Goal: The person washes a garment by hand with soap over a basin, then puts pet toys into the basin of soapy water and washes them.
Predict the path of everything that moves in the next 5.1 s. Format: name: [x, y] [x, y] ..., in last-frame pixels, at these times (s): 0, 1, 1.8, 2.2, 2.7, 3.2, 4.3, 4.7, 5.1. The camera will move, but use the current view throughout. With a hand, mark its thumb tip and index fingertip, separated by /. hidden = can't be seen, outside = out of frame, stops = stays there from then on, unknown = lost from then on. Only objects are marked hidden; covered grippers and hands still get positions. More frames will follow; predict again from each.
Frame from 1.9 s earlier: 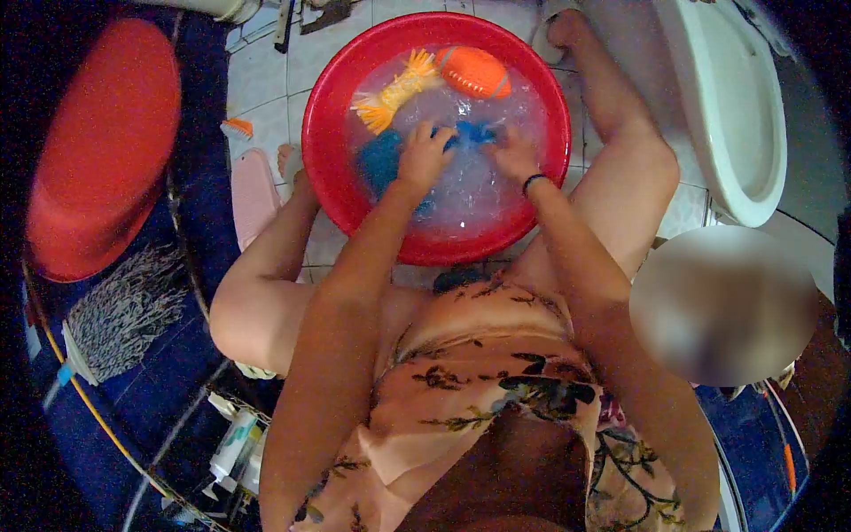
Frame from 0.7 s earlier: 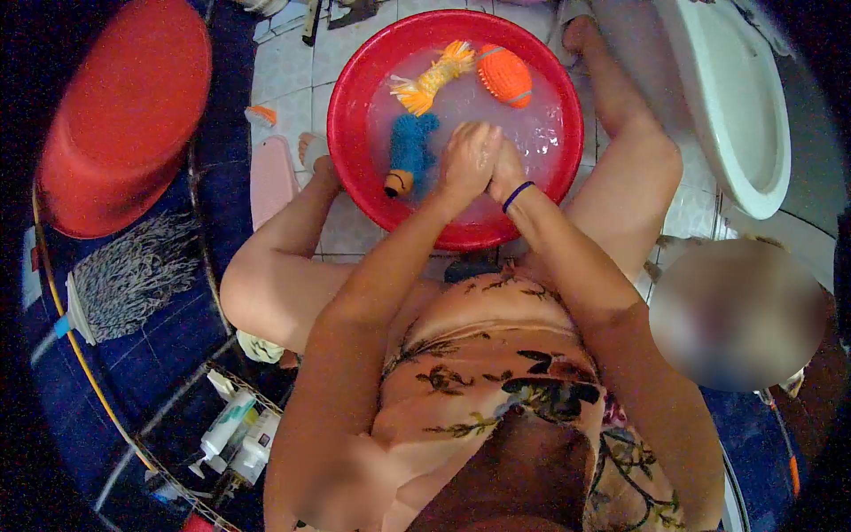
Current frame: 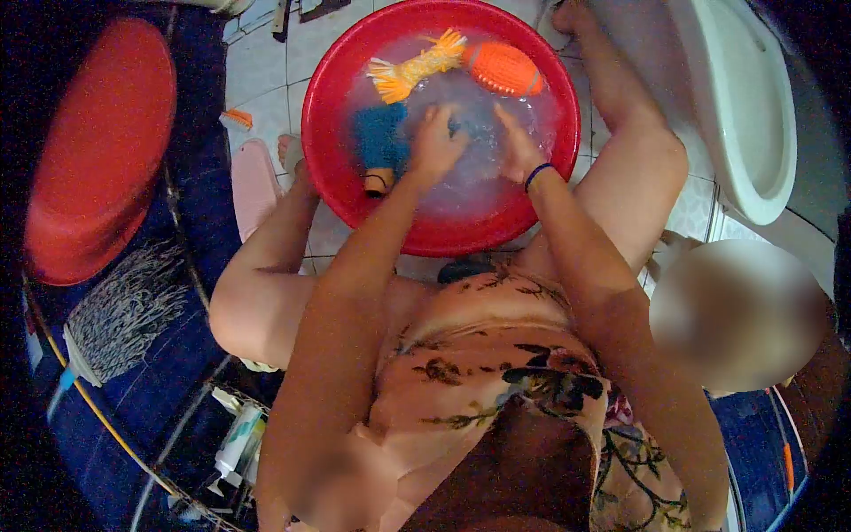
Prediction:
small blue rubber toy: [456, 126] [496, 130] [232, 164] [240, 223] stops
blue shaggy plush toy with a tan face: [379, 145] [379, 145] [379, 145] [379, 145] [393, 116] [470, 153] [454, 116] [448, 118] [458, 131]
left hand: [459, 135]/[460, 109] [507, 144]/[497, 141] [222, 202]/[209, 180] [225, 170]/[227, 159] [401, 146]/[397, 105] [461, 176]/[457, 124] [441, 120]/[424, 105] [431, 132]/[421, 106] [489, 172]/[478, 164]
right hand: [497, 108]/[483, 120] [485, 126]/[472, 130] [454, 110]/[438, 117] [433, 128]/[426, 130] [470, 144]/[466, 148] [485, 100]/[456, 111] [474, 115]/[488, 100] [465, 113]/[466, 119] [463, 97]/[448, 111]

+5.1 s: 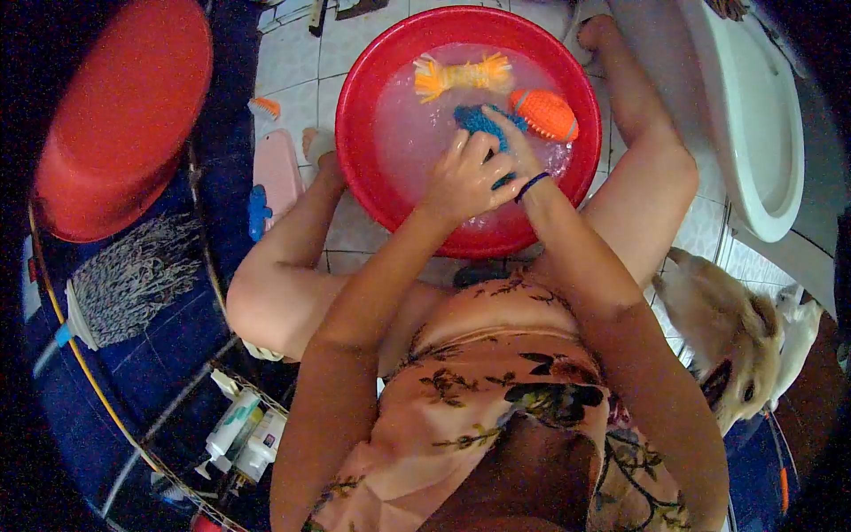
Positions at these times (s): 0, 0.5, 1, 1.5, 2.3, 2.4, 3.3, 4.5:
blue shaggy plush toy with a tan face: [487, 136] [490, 149] [482, 113] [466, 134] [451, 135] [456, 124] [485, 128] [462, 141]
left hand: [514, 176]/[504, 167] [483, 139]/[479, 150] [471, 133]/[470, 96] [476, 129]/[446, 105] [446, 99]/[441, 101] [436, 105]/[437, 106] [488, 152]/[487, 121] [430, 110]/[443, 124]
right hand: [493, 106]/[477, 117] [496, 98]/[483, 115] [496, 117]/[504, 118] [503, 113]/[467, 126] [466, 127]/[480, 130] [471, 139]/[485, 120] [499, 108]/[477, 111] [479, 113]/[481, 114]

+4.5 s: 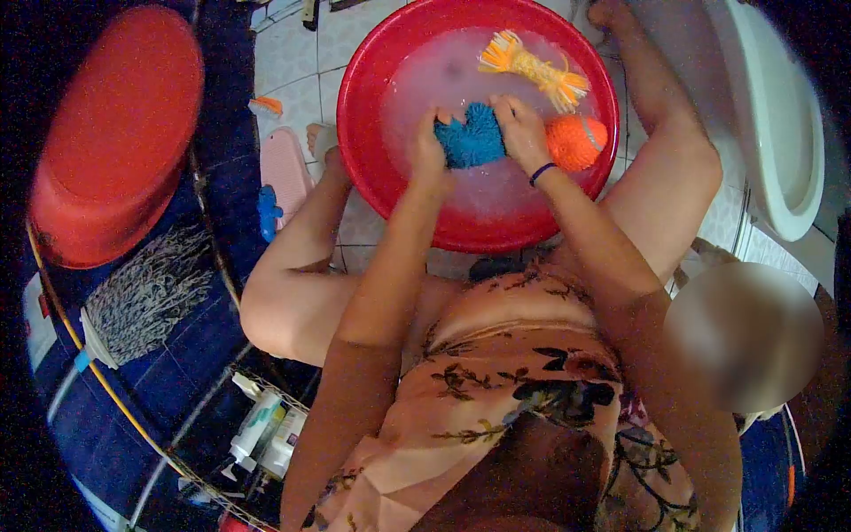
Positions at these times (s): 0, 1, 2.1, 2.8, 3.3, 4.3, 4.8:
blue shaggy plush toy with a tan face: [471, 136] [503, 140] [480, 123] [496, 170] [494, 178] [491, 151] [499, 153]
left hand: [434, 105]/[449, 119] [497, 152]/[502, 142] [492, 144]/[472, 95] [517, 170]/[507, 132] [515, 175]/[505, 144] [498, 143]/[470, 119] [495, 133]/[476, 125]
right hand: [488, 104]/[490, 104] [520, 80]/[494, 80] [493, 112]/[507, 91] [478, 128]/[477, 94] [473, 127]/[479, 119] [502, 100]/[486, 105] [512, 86]/[497, 89]

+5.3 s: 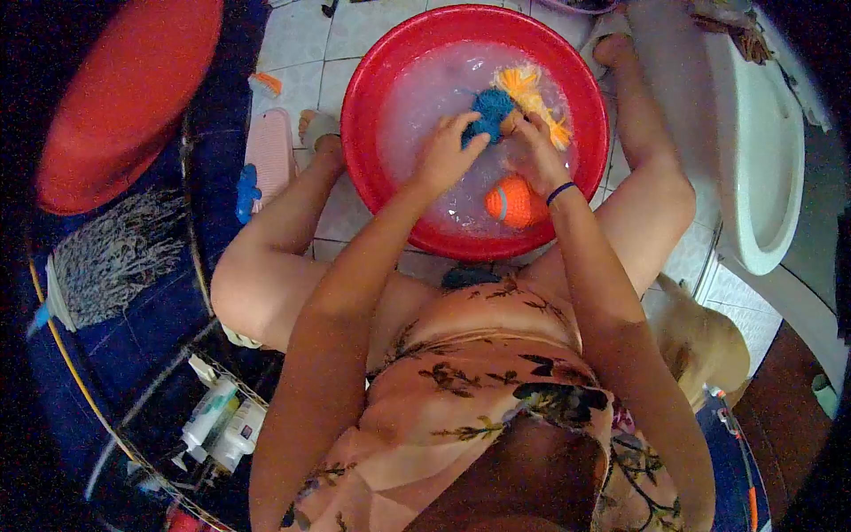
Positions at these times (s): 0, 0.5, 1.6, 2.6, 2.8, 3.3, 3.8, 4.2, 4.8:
blue shaggy plush toy with a tan face: [489, 117] [485, 109] [504, 146] [485, 144] [491, 164] [481, 148] [471, 156] [491, 128] [511, 156]
left hand: [484, 143]/[469, 111] [471, 147]/[463, 117] [548, 186]/[537, 186] [491, 101]/[481, 86] [488, 105]/[482, 101] [438, 95]/[455, 94] [472, 138]/[469, 110] [482, 111]/[463, 97] [516, 168]/[487, 148]
right hand: [517, 116]/[524, 111] [508, 113]/[506, 114] [502, 126]/[495, 119] [485, 79]/[467, 87] [485, 94]/[480, 96] [483, 88]/[475, 82] [482, 167]/[488, 138] [527, 115]/[506, 122] [518, 123]/[506, 119]

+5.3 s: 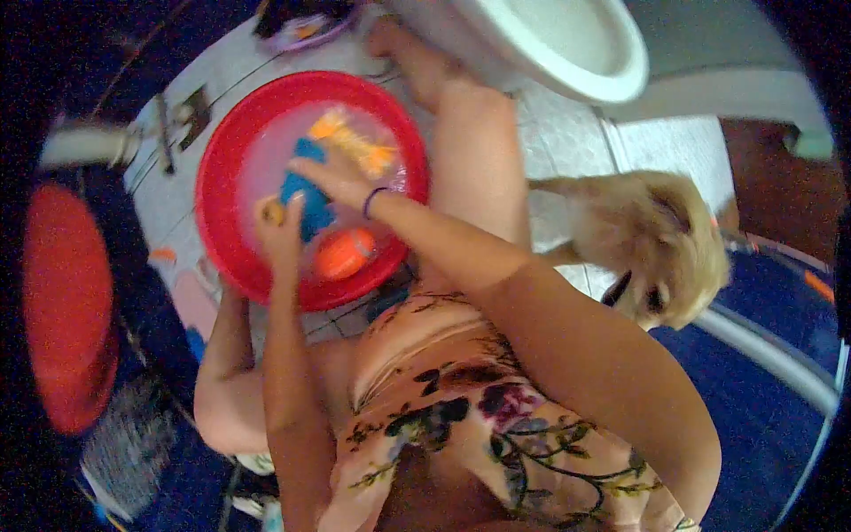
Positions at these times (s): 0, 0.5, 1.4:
blue shaggy plush toy with a tan face: [304, 194] [285, 184] [299, 193]
left hand: [297, 197]/[282, 200] [262, 183]/[257, 191] [293, 212]/[275, 199]
right hand: [300, 165]/[311, 152] [334, 160]/[334, 145] [302, 191]/[306, 155]

